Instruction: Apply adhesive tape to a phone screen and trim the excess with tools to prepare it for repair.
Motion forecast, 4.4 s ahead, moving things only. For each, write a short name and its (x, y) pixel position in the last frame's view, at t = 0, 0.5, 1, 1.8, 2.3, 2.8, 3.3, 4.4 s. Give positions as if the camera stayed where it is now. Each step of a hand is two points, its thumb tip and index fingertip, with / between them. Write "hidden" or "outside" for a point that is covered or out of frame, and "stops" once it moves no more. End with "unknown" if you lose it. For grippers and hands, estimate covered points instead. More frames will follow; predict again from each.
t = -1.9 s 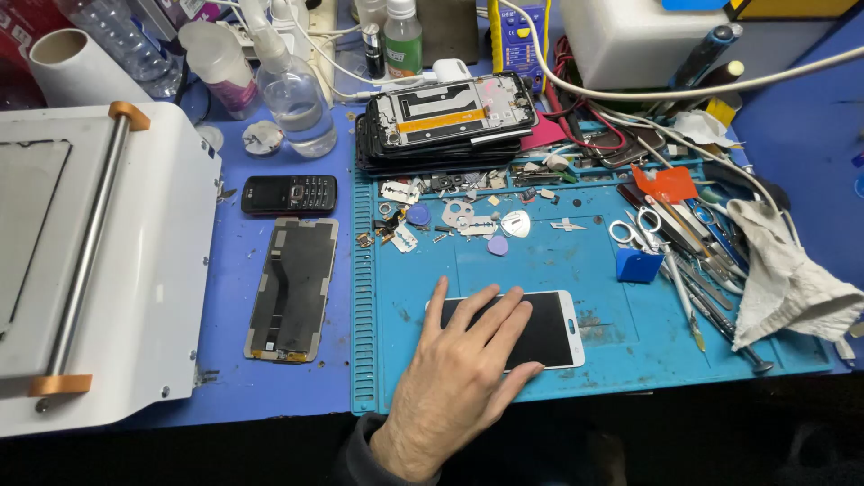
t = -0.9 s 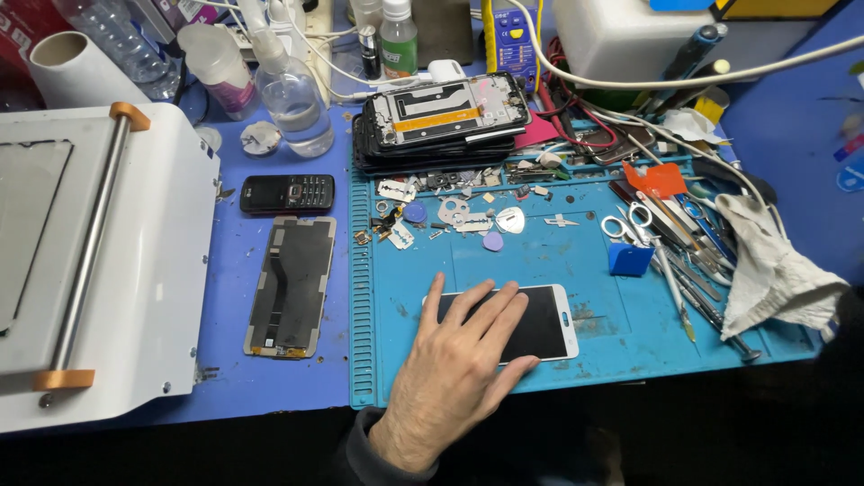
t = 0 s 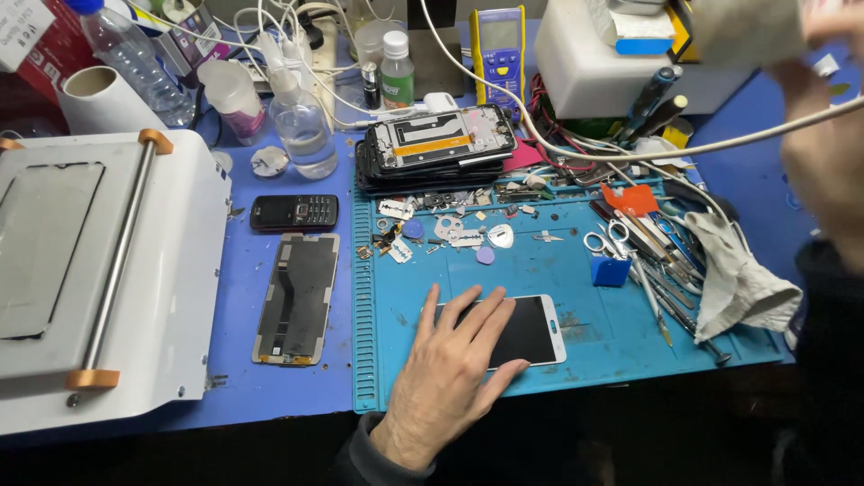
roll of clear printed tape: (747, 32) (507, 359) (513, 348) (546, 346) (531, 353) (526, 365) (531, 370) (529, 338)
left hand: (523, 368)/(510, 303) (511, 391)/(501, 283) (535, 395)/(510, 298) (493, 358)/(475, 300) (518, 385)/(507, 320) (491, 360)/(484, 354) (480, 335)/(469, 333) (449, 336)/(447, 327)
right hand: (763, 99)/(768, 78) (554, 391)/(545, 374) (555, 379)/(548, 369) (586, 401)/(578, 379) (595, 403)/(575, 392) (596, 411)/(571, 399) (576, 408)/(567, 361) (537, 339)/(522, 314)

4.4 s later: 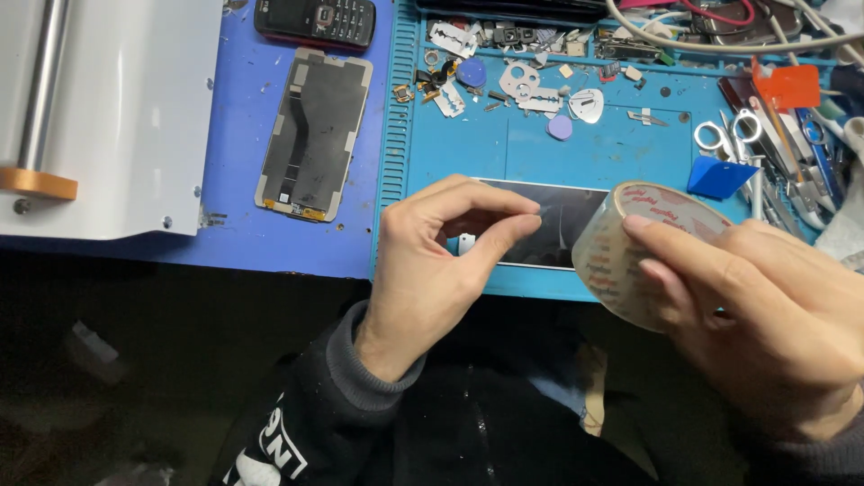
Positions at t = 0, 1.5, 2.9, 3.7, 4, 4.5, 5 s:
roll of clear printed tape: (648, 254) (687, 262) (661, 234) (655, 234) (655, 235) stops
left hand: (532, 229)/(534, 216) (440, 222)/(439, 219) stops
right hand: (648, 255)/(644, 219) (662, 302)/(676, 218) (652, 302)/(610, 250) (648, 289)/(602, 243) (644, 293)/(600, 244) stops

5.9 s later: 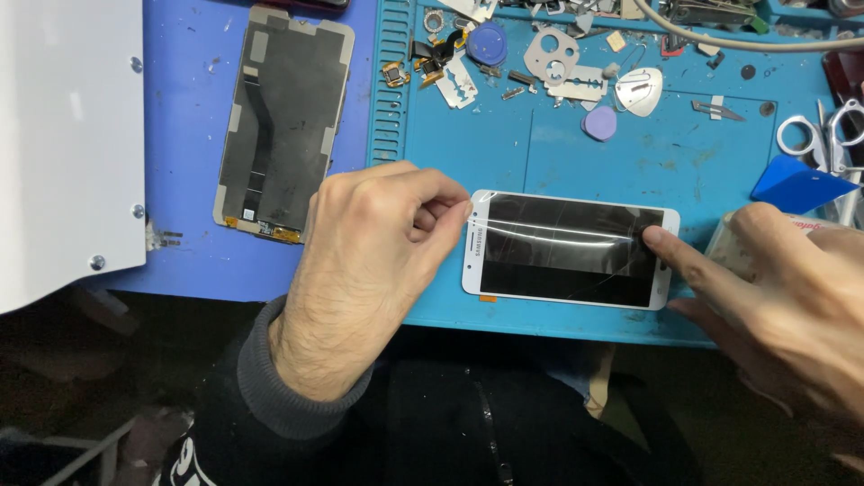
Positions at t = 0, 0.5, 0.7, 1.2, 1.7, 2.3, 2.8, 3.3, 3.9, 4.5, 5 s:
roll of clear printed tape: (740, 248) (735, 250) (734, 250) (733, 249) (735, 247) (731, 242) (735, 239) (732, 230) (730, 232) (741, 255) (812, 255)
left hand: (458, 213)/(460, 207) (459, 215)/(458, 208) (459, 215)/(458, 208) (459, 215)/(458, 208) (456, 214)/(454, 205) (453, 213)/(446, 131) (454, 203)/(443, 151) (548, 366)/(515, 201) (675, 410)/(627, 211) (714, 405)/(623, 235) (749, 403)/(683, 209)
right hand: (699, 288)/(654, 224) (695, 289)/(656, 224) (689, 290)/(654, 224) (682, 290)/(652, 223) (686, 287)/(649, 222) (684, 274)/(651, 215) (684, 265)/(649, 206) (690, 261)/(652, 206) (695, 252)/(666, 206) (729, 288)/(708, 165) (769, 327)/(770, 189)

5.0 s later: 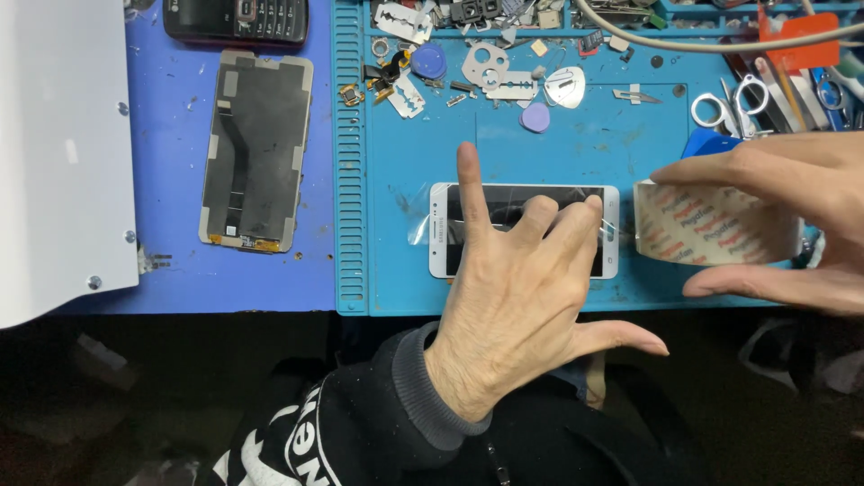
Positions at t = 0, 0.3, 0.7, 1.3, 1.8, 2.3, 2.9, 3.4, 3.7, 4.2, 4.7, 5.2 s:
roll of clear printed tape: (715, 223) (705, 229) (742, 220) (738, 208) (750, 199) (836, 206) stops
black tweezers: hidden hidden hidden hidden hidden hidden hidden hidden (845, 105) (857, 87) (845, 84) (834, 81)
left hand: (669, 353)/(588, 195) (669, 353)/(598, 200) (684, 352)/(597, 196) (711, 369)/(611, 185) (713, 362)/(621, 183) (691, 309)/(664, 187) (613, 280)/(690, 228) (681, 285)/(696, 258) (666, 276)/(685, 247) (657, 267)/(682, 233) stops
right hand: (697, 292)/(663, 171) (688, 272)/(650, 175) (712, 259)/(685, 168) (717, 255)/(689, 136) (742, 254)/(721, 117) outside outside outside outside outside outside outside

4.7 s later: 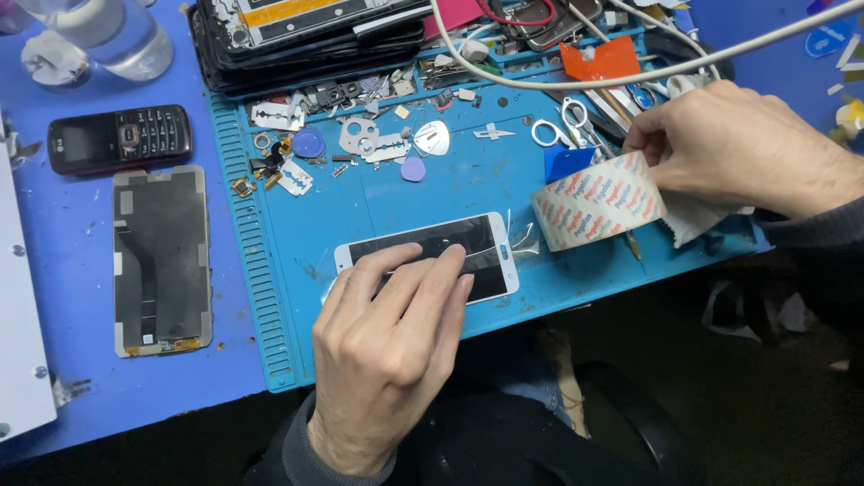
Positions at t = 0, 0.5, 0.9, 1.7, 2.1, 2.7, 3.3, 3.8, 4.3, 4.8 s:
black tweezers: (585, 113) (579, 113) (579, 136) (568, 112) stops
left hand: (456, 284)/(457, 251) (458, 284)/(458, 248) (459, 283)/(457, 251) (461, 281)/(459, 246) (450, 281)/(455, 247) (479, 296)/(490, 247) (432, 285)/(432, 221) (438, 287)/(432, 221) (451, 292)/(438, 224) (449, 301)/(450, 255)
right hand: (640, 182)/(646, 156) (639, 165)/(632, 144) (649, 181)/(670, 162) (638, 150)/(641, 140) (622, 173)/(623, 142) (606, 190)/(620, 154) (622, 167)/(624, 151) (620, 154)/(625, 147) (624, 159)/(628, 150) (695, 130)/(685, 147)

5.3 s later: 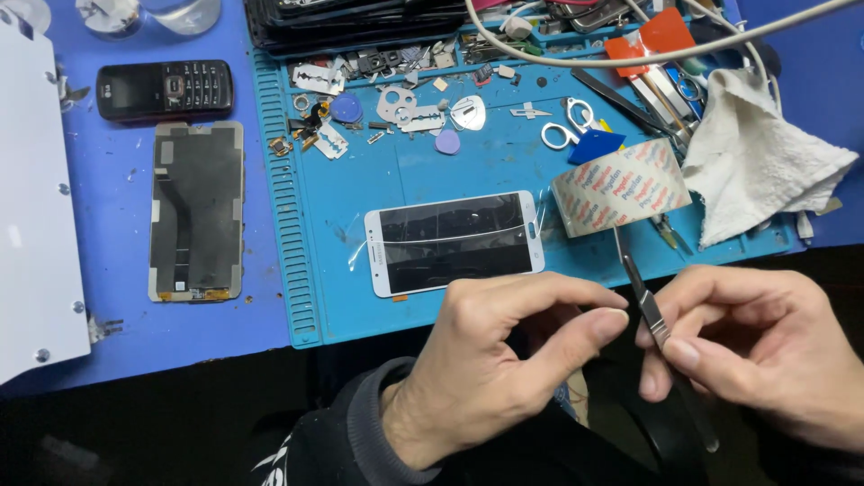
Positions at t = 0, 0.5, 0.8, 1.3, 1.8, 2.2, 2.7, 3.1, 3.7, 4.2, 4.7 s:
metal scalpel: (661, 335) (619, 327) (614, 322) (552, 252) (570, 262) (561, 258) (556, 255) (549, 254) (552, 251) (564, 262) (583, 263)
left hand: (607, 328)/(612, 315) (569, 314)/(573, 309) (576, 318)/(600, 320) (475, 249)/(476, 210) (493, 260)/(493, 198) (494, 248)/(493, 190) (514, 263)/(500, 185) (511, 257)/(498, 184) (503, 247)/(495, 178) (500, 236)/(492, 177) (497, 236)/(493, 181)
right hand: (671, 347)/(650, 335) (677, 394)/(661, 340) (740, 417)/(653, 359) (528, 236)/(530, 231) (547, 249)/(552, 254) (536, 239)/(547, 255) (530, 242)/(547, 258) (525, 238)/(543, 256) (526, 238)/(544, 253) (540, 241)/(553, 269) (562, 239)/(568, 285)

